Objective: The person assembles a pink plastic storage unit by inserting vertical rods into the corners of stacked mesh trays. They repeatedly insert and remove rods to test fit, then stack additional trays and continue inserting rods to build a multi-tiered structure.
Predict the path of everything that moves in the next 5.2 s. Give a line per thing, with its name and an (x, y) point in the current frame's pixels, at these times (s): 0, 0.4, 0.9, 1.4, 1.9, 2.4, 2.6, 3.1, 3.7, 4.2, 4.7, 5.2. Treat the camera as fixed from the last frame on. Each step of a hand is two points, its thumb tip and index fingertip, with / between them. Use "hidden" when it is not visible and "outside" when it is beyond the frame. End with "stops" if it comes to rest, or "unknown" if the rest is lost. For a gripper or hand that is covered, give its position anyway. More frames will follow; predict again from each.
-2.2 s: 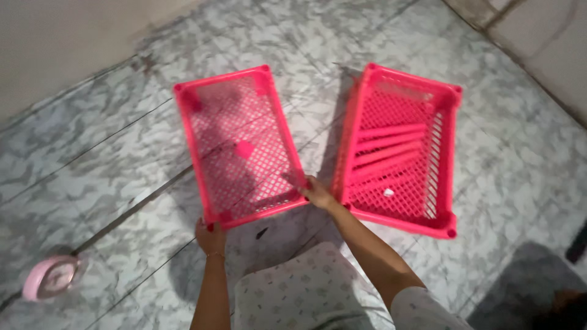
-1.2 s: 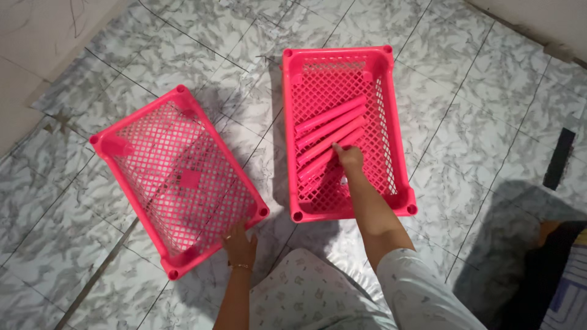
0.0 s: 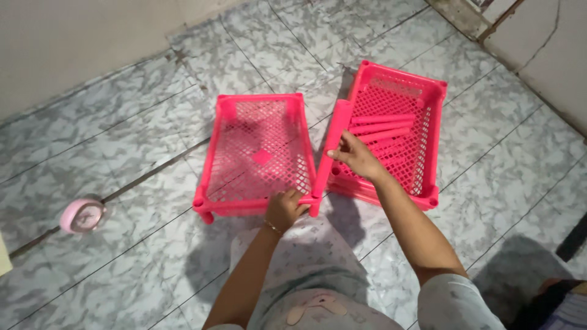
pink mesh tray: (261, 156) (269, 177) stops
pink plastic rod: (331, 148) (333, 190) (334, 201) (328, 211) stops
left hand: (308, 207)/(303, 198) (320, 232)/(316, 217) (324, 228)/(318, 216) (323, 231)/(316, 221) stops
right hand: (330, 154)/(330, 141) (331, 191)/(327, 170) (328, 204)/(327, 181) (327, 209)/(319, 184) (321, 206)/(316, 182) (322, 201)/(327, 174) (325, 206)/(319, 179) (325, 201)/(323, 177) (325, 202)/(322, 177) (327, 203)/(321, 177) (326, 202)/(324, 176) (322, 200)/(328, 173)

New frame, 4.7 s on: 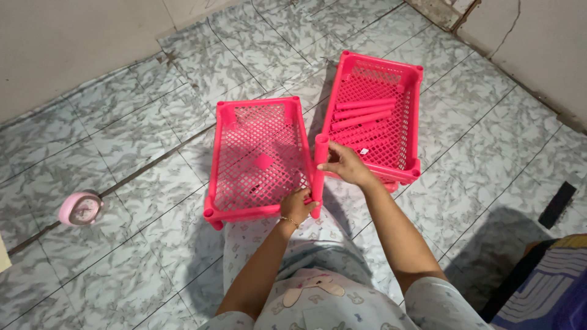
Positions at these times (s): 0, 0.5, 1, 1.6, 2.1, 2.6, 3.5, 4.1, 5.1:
pink mesh tray: (263, 161) (262, 161) (263, 161) (261, 161) (261, 161) (261, 161) (262, 161) (260, 158) (235, 152)
pink plastic rod: (320, 170) (320, 169) (318, 169) (317, 170) (318, 169) (319, 169) (317, 169) (323, 166) (311, 86)
left hand: (318, 204)/(311, 197) (319, 204)/(311, 197) (318, 204)/(312, 196) (317, 204)/(311, 195) (317, 204)/(310, 196) (317, 204)/(311, 196) (315, 206)/(310, 197) (210, 202)/(195, 197) (254, 211)/(240, 198)
right hand: (318, 169)/(314, 146) (314, 169)/(318, 144) (318, 171)/(320, 148) (315, 169)/(313, 148) (314, 169)/(314, 146) (317, 170)/(317, 147) (312, 170)/(316, 148) (307, 202)/(312, 179) (307, 124)/(313, 118)

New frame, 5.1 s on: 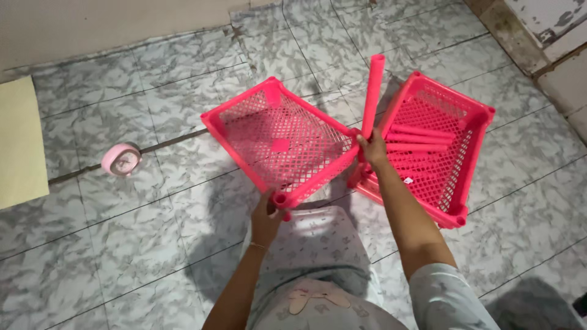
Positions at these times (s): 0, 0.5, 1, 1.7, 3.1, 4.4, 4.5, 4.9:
pink mesh tray: (280, 144) (289, 144) (294, 137) (297, 134) (274, 144) stops
pink plastic rod: (372, 99) (376, 110) (374, 115) (388, 106) (381, 123) stops
pink plastic rod: (416, 148) (416, 148) (423, 139) (426, 145) (311, 144) (316, 151) stops
left hand: (283, 206)/(274, 190) (308, 220)/(295, 200) (302, 221)/(295, 203) (314, 211)/(304, 193) (306, 199)/(295, 179) stops
right hand: (357, 135)/(364, 131) (377, 146)/(376, 139) (402, 138)/(414, 131) (410, 154)/(423, 152) (305, 170)/(309, 150) (305, 166)/(309, 149) stops

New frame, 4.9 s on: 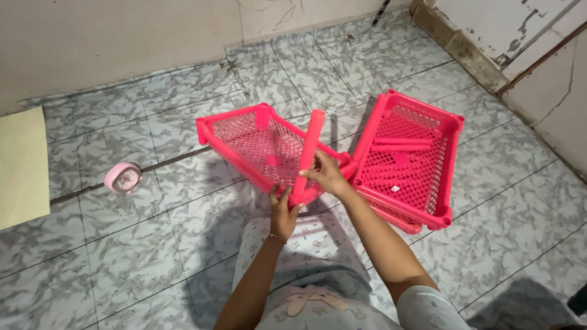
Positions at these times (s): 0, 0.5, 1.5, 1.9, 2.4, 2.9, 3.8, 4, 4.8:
pink plastic rod: (369, 133) (371, 131) (367, 126) (368, 125) (369, 124) (370, 122) (369, 116) stops

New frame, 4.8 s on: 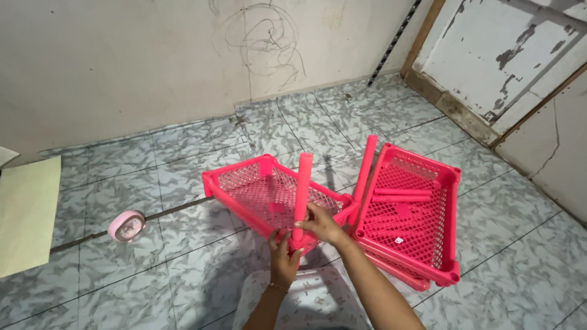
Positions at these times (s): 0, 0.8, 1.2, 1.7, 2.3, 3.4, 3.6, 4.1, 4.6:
pink mesh tray: (274, 202) (275, 200) (277, 204) (267, 204) (280, 220) (288, 214) (289, 222) (294, 219) (291, 217)
pink plastic rod: (364, 171) (361, 160) (359, 157) (347, 146) (316, 122) (257, 130) (255, 142) (265, 137) (258, 136)
pink plastic rod: (302, 198) (299, 191) (310, 195) (371, 185) (389, 159) (332, 133) (327, 140) (335, 143) (328, 141)
left hand: (300, 249)/(289, 230) (301, 245)/(289, 227) (305, 252)/(298, 232) (211, 240)/(220, 233) (209, 257)/(208, 244) (298, 279)/(283, 268) (298, 294)/(290, 287) (325, 286)/(320, 269) (329, 295)/(325, 276)
right hand: (296, 225)/(295, 212) (298, 230)/(314, 214) (301, 235)/(313, 228) (349, 226)/(349, 224) (373, 198)/(374, 190) (328, 244)/(326, 228) (329, 249)/(326, 235) (331, 254)/(330, 235) (378, 199)/(386, 191)

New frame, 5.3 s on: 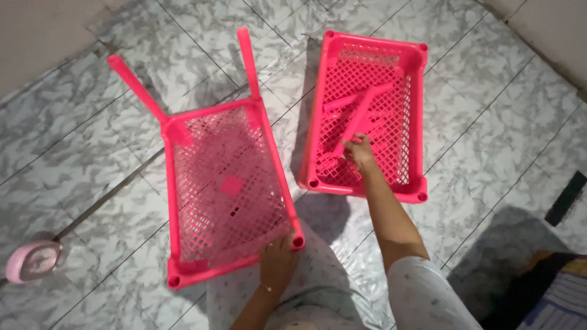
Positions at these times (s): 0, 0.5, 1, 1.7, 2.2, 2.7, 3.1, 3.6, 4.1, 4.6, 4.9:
pink mesh tray: (231, 186) (224, 194) (224, 200) (226, 206) stops
pink plastic rod: (138, 89) (129, 95) (130, 107) (133, 115) stops
pink plastic rod: (249, 64) (247, 72) (247, 85) stops
pink plastic rod: (354, 122) (323, 173) (301, 210) (291, 224) (290, 231) (291, 232) (289, 231) (292, 230) (293, 227) (292, 224) (291, 234)
left hand: (299, 250)/(293, 232) (297, 245)/(290, 229) (300, 241)/(289, 232) (299, 238)/(290, 231) (297, 237)/(288, 229) (299, 239)/(290, 230) stops
right hand: (344, 140)/(355, 134) (314, 206)/(309, 188) (293, 237)/(296, 206) (292, 237)/(288, 208) (292, 238)/(281, 212) (289, 234)/(282, 207) (290, 232)/(284, 211) (286, 233)/(286, 211) (287, 233)/(293, 208) (288, 230)/(291, 209) (292, 238)/(285, 217)

